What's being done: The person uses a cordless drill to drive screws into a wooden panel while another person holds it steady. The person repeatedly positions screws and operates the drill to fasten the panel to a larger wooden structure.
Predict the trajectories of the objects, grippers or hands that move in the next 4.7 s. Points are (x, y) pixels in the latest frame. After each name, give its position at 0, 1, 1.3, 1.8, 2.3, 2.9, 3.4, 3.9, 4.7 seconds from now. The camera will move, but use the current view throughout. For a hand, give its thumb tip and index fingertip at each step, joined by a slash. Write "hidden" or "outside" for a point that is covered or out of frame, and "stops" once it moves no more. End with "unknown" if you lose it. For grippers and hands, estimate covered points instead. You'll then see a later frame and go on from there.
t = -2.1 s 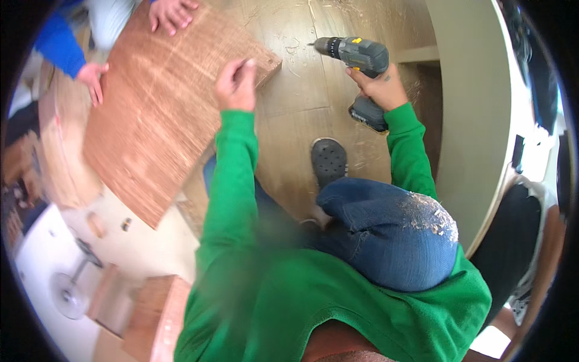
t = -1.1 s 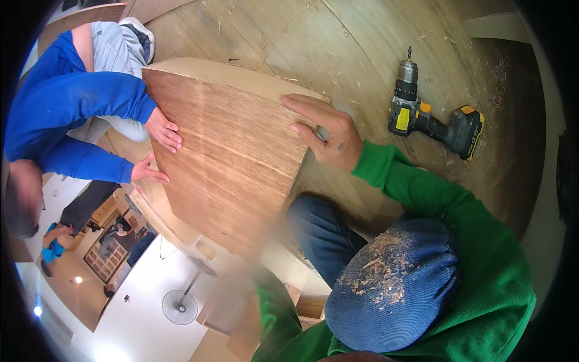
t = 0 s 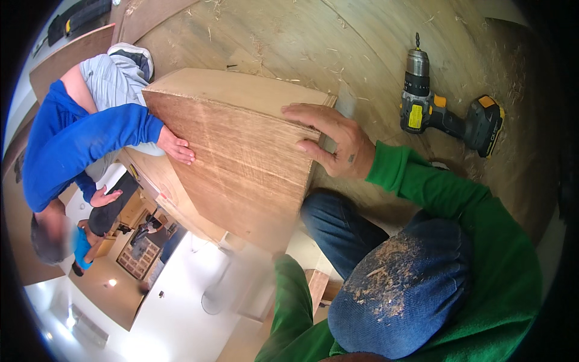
gray and yellow cordless drill: (441, 116) (441, 116) (441, 116) (441, 116) (440, 104) (470, 216) (448, 251) (442, 265) (439, 233)
wooden box with plywood panel: (237, 165) (237, 161) (238, 160) (252, 171) stops
small black screw: hidden hidden hidden hidden hidden (368, 139) (353, 163) (352, 154) (350, 138)
left hand: (269, 257)/(271, 256) (264, 263)/(265, 263) (264, 266)/(265, 266) (269, 268)/(271, 269) (315, 244)/(317, 229) (352, 139)/(365, 134) (345, 168)/(353, 163) (380, 181)/(392, 177) (340, 143)/(351, 134)
right hand: (304, 142)/(290, 116) (220, 86)/(211, 104) (255, 96)/(240, 109) (440, 99)/(435, 71) (436, 121)/(437, 81) (451, 219)/(445, 189) (443, 250)/(425, 230) (436, 260)/(422, 242) (432, 234)/(417, 213)

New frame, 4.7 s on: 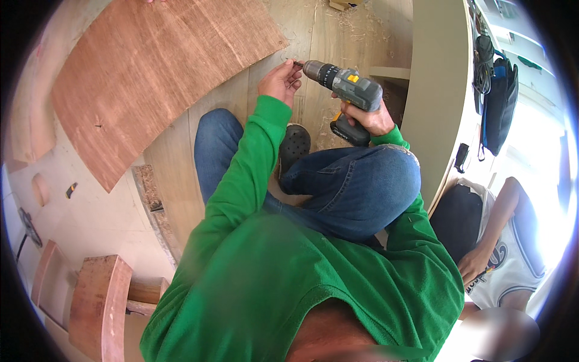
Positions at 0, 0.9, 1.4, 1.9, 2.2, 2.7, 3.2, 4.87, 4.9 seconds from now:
gray and yellow cordless drill: (355, 98) (336, 38) (328, 27) (325, 23) (324, 24) (328, 24) (326, 26) (325, 84) (322, 84)
small black screw: (294, 62) (288, 45) (279, 42) (278, 42) (276, 42) (276, 44) (276, 43) (282, 43) (282, 43)
left hand: (288, 61)/(294, 62) (284, 48)/(292, 46) (260, 26)/(251, 20) (263, 27)/(255, 18) (264, 24)/(255, 16) (264, 27)/(256, 21) (264, 26)/(255, 19) (251, 7)/(234, 8) (250, 2)/(231, 4)
right hand: (344, 108)/(337, 95) (323, 48)/(327, 43) (324, 41)/(324, 33) (324, 39)/(323, 29) (323, 40)/(320, 29) (323, 36)/(321, 29) (321, 40)/(318, 28) (320, 93)/(332, 76) (316, 94)/(328, 76)

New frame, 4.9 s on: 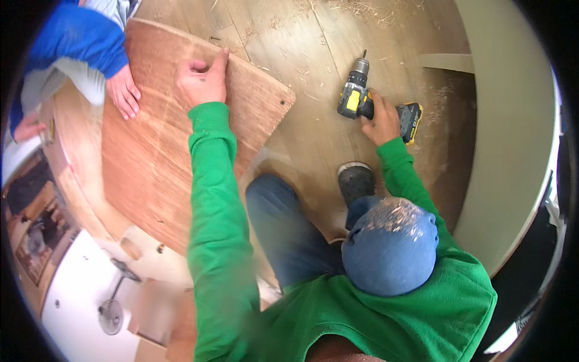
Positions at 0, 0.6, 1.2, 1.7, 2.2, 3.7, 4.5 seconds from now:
gray and yellow cordless drill: (367, 105) (368, 94) (368, 94) (368, 94) (384, 87) (275, 328) (438, 301)
left hand: (225, 56)/(207, 68) (184, 49)/(183, 62) (186, 52)/(184, 62) (182, 56)/(182, 64) (190, 128)/(197, 117) (240, 290)/(238, 284) (190, 236)/(196, 229)
right hand: (365, 116)/(371, 90) (273, 76)/(249, 69) (277, 87)/(256, 79) (351, 88)/(346, 91) (364, 107)/(368, 89) (280, 321)/(268, 315) (457, 295)/(426, 236)

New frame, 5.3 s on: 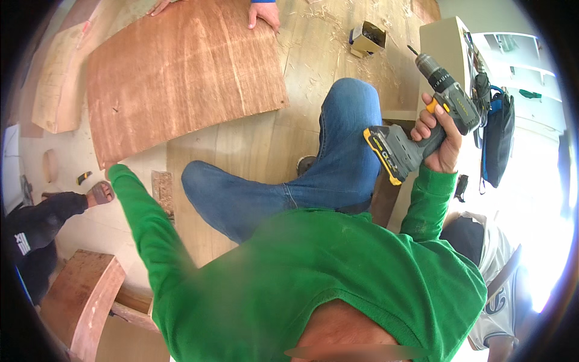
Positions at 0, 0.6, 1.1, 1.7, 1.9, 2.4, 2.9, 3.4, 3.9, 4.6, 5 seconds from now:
gray and yellow cordless drill: (436, 127) (353, 71) (378, 92) (413, 83) (383, 66) (347, 52) (334, 52) (322, 44) (303, 31) (295, 29) (294, 23)
wooden box with plywood panel: (185, 77) (186, 70) (181, 76) (186, 60) stops
small black screw: hidden (200, 137) hidden hidden hidden (276, 61) (278, 60) (284, 64) (282, 60) (280, 57) (272, 46)
left hand: (108, 163)/(119, 167) (219, 111)/(206, 121) (194, 130)/(186, 145) (275, 65)/(276, 66) (277, 45)/(282, 47) (273, 40)/(282, 38) (268, 42)/(277, 40) (275, 51)/(285, 48) (269, 50)/(276, 46) (268, 54)/(267, 40) (272, 59)/(258, 45)
right hand: (440, 109)/(422, 96) (342, 79)/(343, 76) (361, 94)/(362, 95) (378, 92)/(378, 82) (355, 85)/(352, 70) (339, 77)/(333, 59) (330, 80)/(326, 68) (327, 69)/(323, 54) (314, 54)/(308, 43) (306, 49)/(306, 42) (305, 43)/(305, 36)

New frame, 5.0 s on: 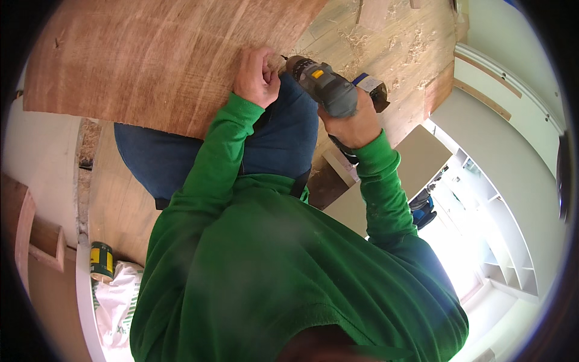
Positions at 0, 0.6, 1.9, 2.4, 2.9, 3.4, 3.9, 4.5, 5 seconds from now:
gray and yellow cordless drill: (331, 92) (323, 84) (338, 81) (334, 70) (326, 84) stops
wooden box with plywood panel: (163, 54) (163, 54) (163, 54) (154, 21) (148, 19) (120, 33) (82, 99) (88, 76) (99, 43)
small black screw: (283, 57) (287, 57) (284, 49) (270, 49) (270, 49) hidden hidden hidden hidden
left hand: (273, 72)/(272, 49) (275, 70)/(272, 61) (143, 120)/(124, 126) (132, 102)/(137, 110) (132, 105)/(132, 109) (74, 93)/(76, 105) (85, 201)/(82, 210) (125, 166)/(128, 164) (46, 149)/(49, 144)
right hand: (319, 109)/(325, 96) (324, 101)/(329, 91) (331, 87)/(331, 75) (318, 69)/(327, 64) outside (255, 59)/(260, 54) (165, 1)/outside unknown

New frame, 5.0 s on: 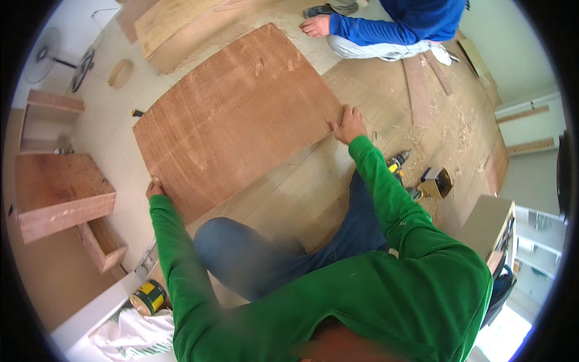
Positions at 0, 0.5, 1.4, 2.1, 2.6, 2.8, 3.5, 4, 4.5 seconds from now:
gray and yellow cordless drill: (398, 172) (398, 172) (398, 172) (398, 172) (398, 172) (398, 172) (398, 172) (397, 175) (407, 180)
wooden box with plywood panel: (237, 118) (247, 122) (253, 121) stops
few black screws: hidden hidden hidden hidden hidden hidden (408, 192) (323, 206) hidden
left hand: (157, 175)/(159, 175) (165, 138)/(153, 134) (329, 159)/(336, 145) (334, 167)/(343, 154) (311, 179)/(309, 170) (308, 197)/(307, 191) (384, 205)/(385, 193) (328, 195)/(331, 199) (332, 197)/(332, 198)
right hand: (331, 122)/(345, 109) (364, 168)/(358, 164) (434, 201)/(435, 198) (428, 179)/(434, 176) (437, 175)/(436, 177) (444, 175)/(442, 175) (413, 193)/(409, 191) (397, 179)/(408, 172) (397, 176)/(401, 175)

